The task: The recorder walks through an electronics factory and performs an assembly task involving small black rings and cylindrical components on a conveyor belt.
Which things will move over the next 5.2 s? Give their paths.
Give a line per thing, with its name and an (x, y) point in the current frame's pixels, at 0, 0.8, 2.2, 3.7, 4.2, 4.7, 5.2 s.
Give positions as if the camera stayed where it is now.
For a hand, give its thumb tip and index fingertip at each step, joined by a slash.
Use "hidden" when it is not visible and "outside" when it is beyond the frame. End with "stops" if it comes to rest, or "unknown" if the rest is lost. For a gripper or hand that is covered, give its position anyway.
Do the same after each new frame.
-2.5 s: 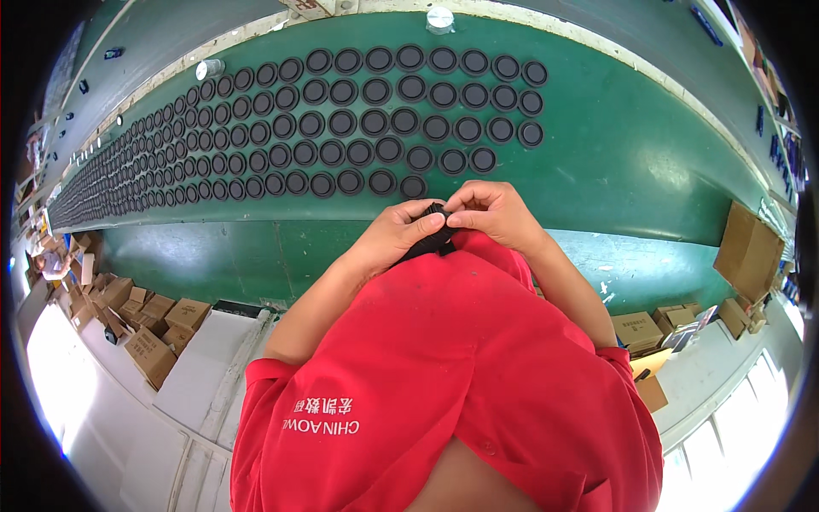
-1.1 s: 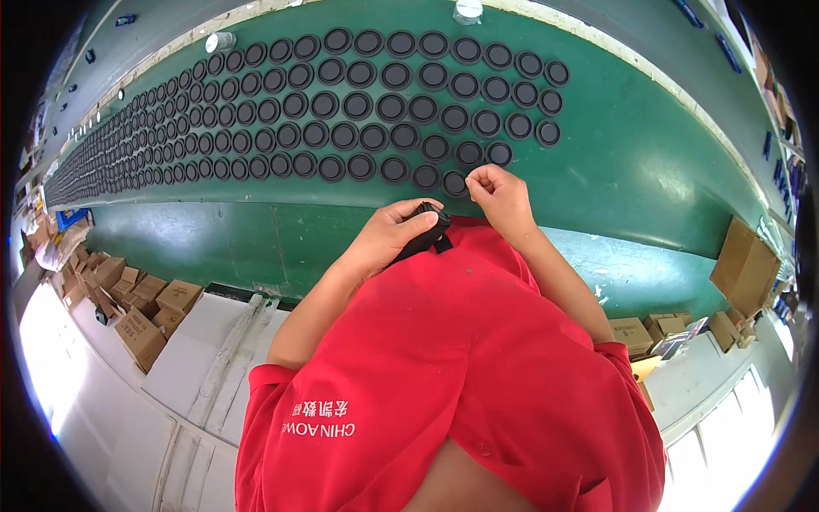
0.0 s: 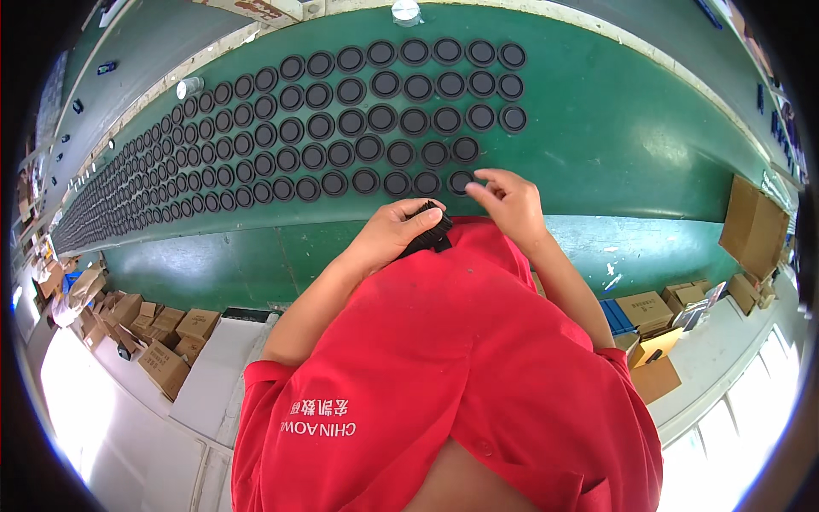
stack of black round caps: (427, 230) (445, 225) (451, 229) (478, 222) (507, 213) (533, 189) (505, 175)
black round cap: hidden hidden hidden hidden hidden (546, 167) (539, 64)
left hand: (438, 208)/(443, 209) (460, 205)/(460, 209) (468, 210)/(468, 214) (498, 202)/(496, 206) (527, 188)/(521, 200) (546, 176)/(545, 178) (507, 128)/(516, 141)
right hand: (476, 185)/(481, 176) (502, 162)/(509, 155) (496, 203)/(501, 192) (532, 156)/(528, 159) (523, 206)/(519, 193) (553, 172)/(550, 169) (544, 66)/(544, 66)

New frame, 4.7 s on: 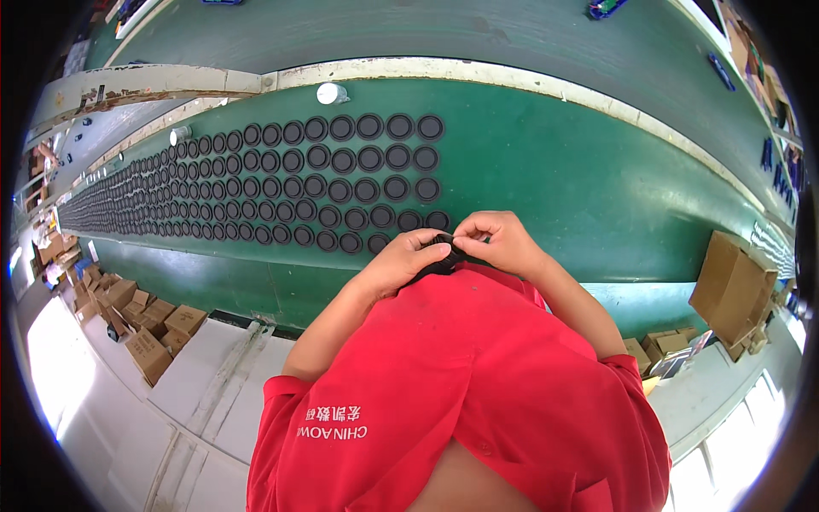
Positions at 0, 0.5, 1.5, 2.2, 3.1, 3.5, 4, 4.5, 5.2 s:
stack of black round caps: (438, 256) (409, 244) (443, 224) (464, 226) (460, 223) (476, 221) (469, 226) (479, 234) (486, 231)
black round cap: (444, 239) (462, 132) stops
black round cap: hidden hidden hidden (486, 204) (519, 136) stops
black round cap: hidden hidden hidden hidden hidden (497, 197) (543, 141) stops
left hand: (449, 246)/(456, 245) (413, 201)/(430, 210) (457, 179)/(464, 195) (490, 190)/(487, 207) (481, 185)/(482, 197) (503, 189)/(501, 204) (495, 186)/(491, 203) (511, 199)/(502, 218) (520, 201)/(506, 217)
right hand: (460, 241)/(459, 237) (474, 130)/(477, 128) (502, 132)/(507, 131) (492, 200)/(490, 198) (529, 136)/(531, 138) (503, 203)/(500, 191) (550, 140)/(552, 139) (508, 213)/(503, 205) (516, 220)/(516, 214)

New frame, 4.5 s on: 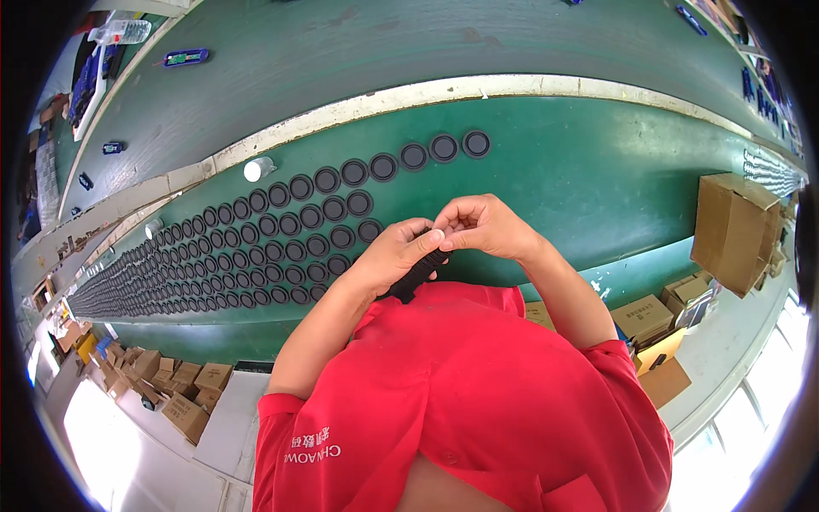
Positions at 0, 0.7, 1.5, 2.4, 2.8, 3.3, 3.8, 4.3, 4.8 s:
stack of black round caps: (420, 268) (426, 263) (423, 259) (394, 260) (381, 278) (351, 293) (361, 281) (360, 272) (366, 274)
black round cap: hidden hidden hidden hidden hidden hidden (386, 232) (367, 255) (399, 200)
left hand: (441, 227)/(445, 242) (450, 226)/(450, 240) (440, 224)/(444, 229) (371, 221)/(406, 218) (363, 248)/(379, 226) (365, 295)/(371, 268) (369, 266)/(372, 247) (378, 261)/(373, 235) (373, 266)/(376, 244)
right hand: (443, 240)/(438, 232) (453, 245)/(454, 238) (526, 144)/(523, 148) (399, 280)/(387, 222) (387, 294)/(370, 245) (377, 290)/(373, 266) (403, 226)/(404, 226) (386, 258)/(386, 255) (414, 191)/(415, 192)

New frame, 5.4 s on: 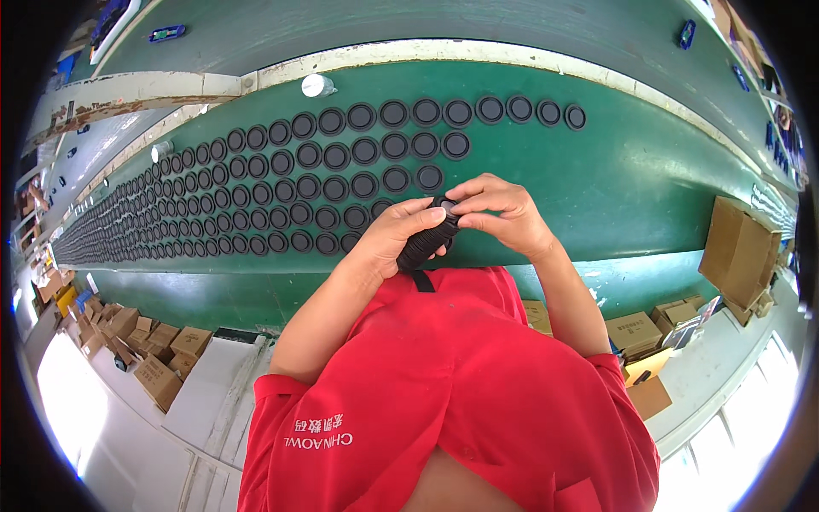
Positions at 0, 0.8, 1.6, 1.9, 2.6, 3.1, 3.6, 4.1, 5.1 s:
stack of black round caps: (426, 237) (446, 238) (464, 222) (457, 223) (472, 228) (478, 231) (489, 225) (479, 245) (404, 257)
black round cap: (447, 209) (486, 143) stops
black round cap: hidden hidden (485, 206) (519, 150) (516, 141) stops
black round cap: hidden hidden hidden hidden (539, 160) (542, 142) stops
black round cap: hidden hidden hidden hidden hidden hidden (557, 163) (566, 144) (566, 144)
left hand: (441, 208)/(450, 209) (469, 217)/(470, 203) (487, 215)/(484, 197) (476, 204)/(472, 191) (495, 203)/(489, 191) (503, 211)/(497, 203) (512, 205)/(504, 198) (499, 223)/(494, 218) (420, 233)/(421, 220)
right hand: (464, 223)/(457, 208) (474, 226)/(473, 207) (494, 210)/(492, 205) (530, 149)/(530, 150) (546, 158)/(544, 153) (501, 230)/(502, 211) (570, 165)/(568, 165) (504, 242)/(508, 223) (476, 175)/(480, 173)

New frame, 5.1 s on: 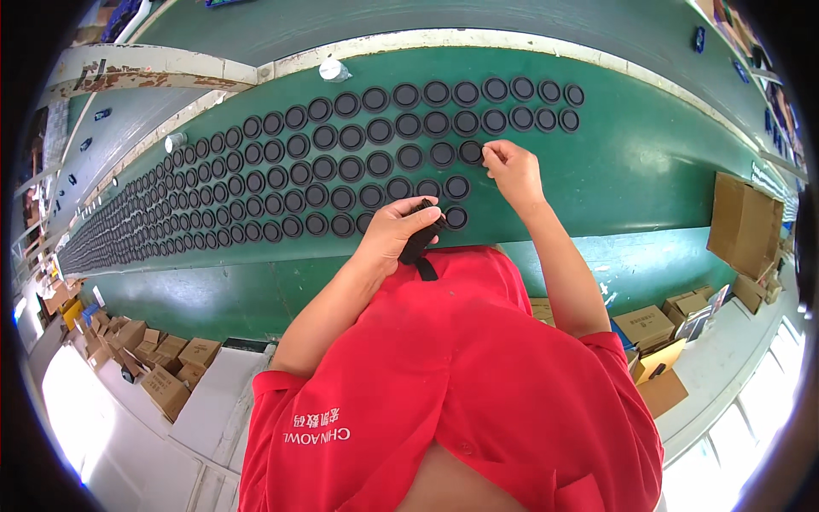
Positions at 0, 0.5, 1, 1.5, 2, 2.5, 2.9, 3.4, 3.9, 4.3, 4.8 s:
stack of black round caps: (420, 234) (445, 235) (451, 222) (463, 220) (468, 217) (481, 219) (490, 208) (488, 211) (492, 216) (470, 230) (428, 257)
black round cap: hidden hidden (499, 177) (498, 150) stops
black round cap: hidden hidden hidden hidden hidden hidden (525, 179) (547, 146) stops
black round cap: hidden hidden hidden hidden hidden hidden (513, 188) (513, 189) (568, 154) (571, 146) (571, 146)
left hand: (435, 207)/(435, 199) (469, 214)/(470, 209) (467, 202)/(467, 191) (482, 199)/(478, 194) (486, 191)/(484, 189) (501, 197)/(501, 197) (501, 187)/(501, 179) (501, 185)/(498, 179) (504, 182)/(511, 187) (480, 199)/(482, 198) (440, 242)/(443, 230)
right hand: (485, 155)/(488, 154) (473, 221)/(469, 208) (509, 175)/(509, 179) (490, 199)/(492, 184) (528, 149)/(528, 147) (507, 199)/(504, 200) (540, 175)/(536, 176) (542, 169)/(552, 146) (579, 155)/(574, 155) (528, 196)/(535, 186) (454, 246)/(459, 245)

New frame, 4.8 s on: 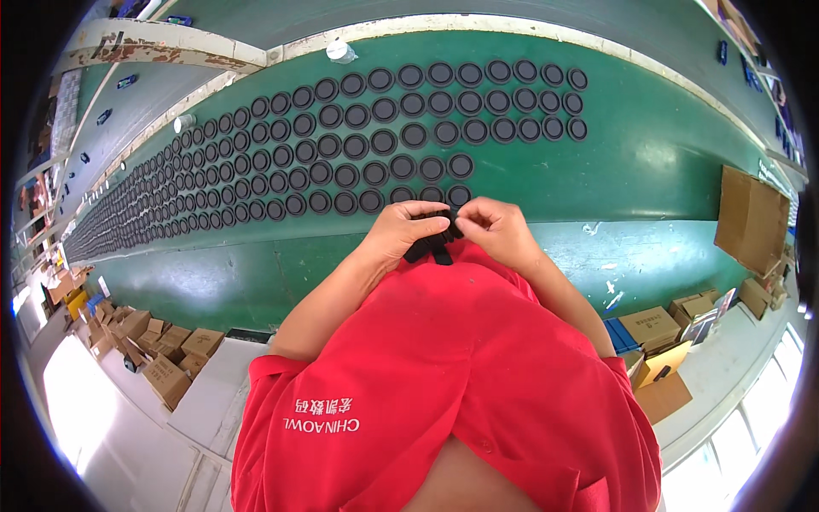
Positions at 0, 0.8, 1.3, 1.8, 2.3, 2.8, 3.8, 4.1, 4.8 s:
stack of black round caps: (431, 236) (425, 229) (460, 232) (465, 228) (483, 225) (496, 217) (507, 219) (504, 227) (447, 247)
black round cap: hidden hidden hidden hidden hidden (525, 184) (539, 157) stops
left hand: (444, 219)/(447, 209) (439, 198)/(442, 198) (479, 212)/(474, 203) (479, 202)/(473, 197) (496, 192)/(493, 193) (506, 193)/(502, 191) (521, 188)/(516, 188) (519, 197)/(515, 193) (462, 221)/(457, 217)
right hand: (458, 224)/(463, 224) (477, 196)/(482, 182) (484, 222)/(485, 214) (531, 166)/(530, 167) (499, 208)/(504, 194) (539, 181)/(538, 180) (567, 155)/(566, 154) (527, 212)/(528, 204) (499, 192)/(501, 194)

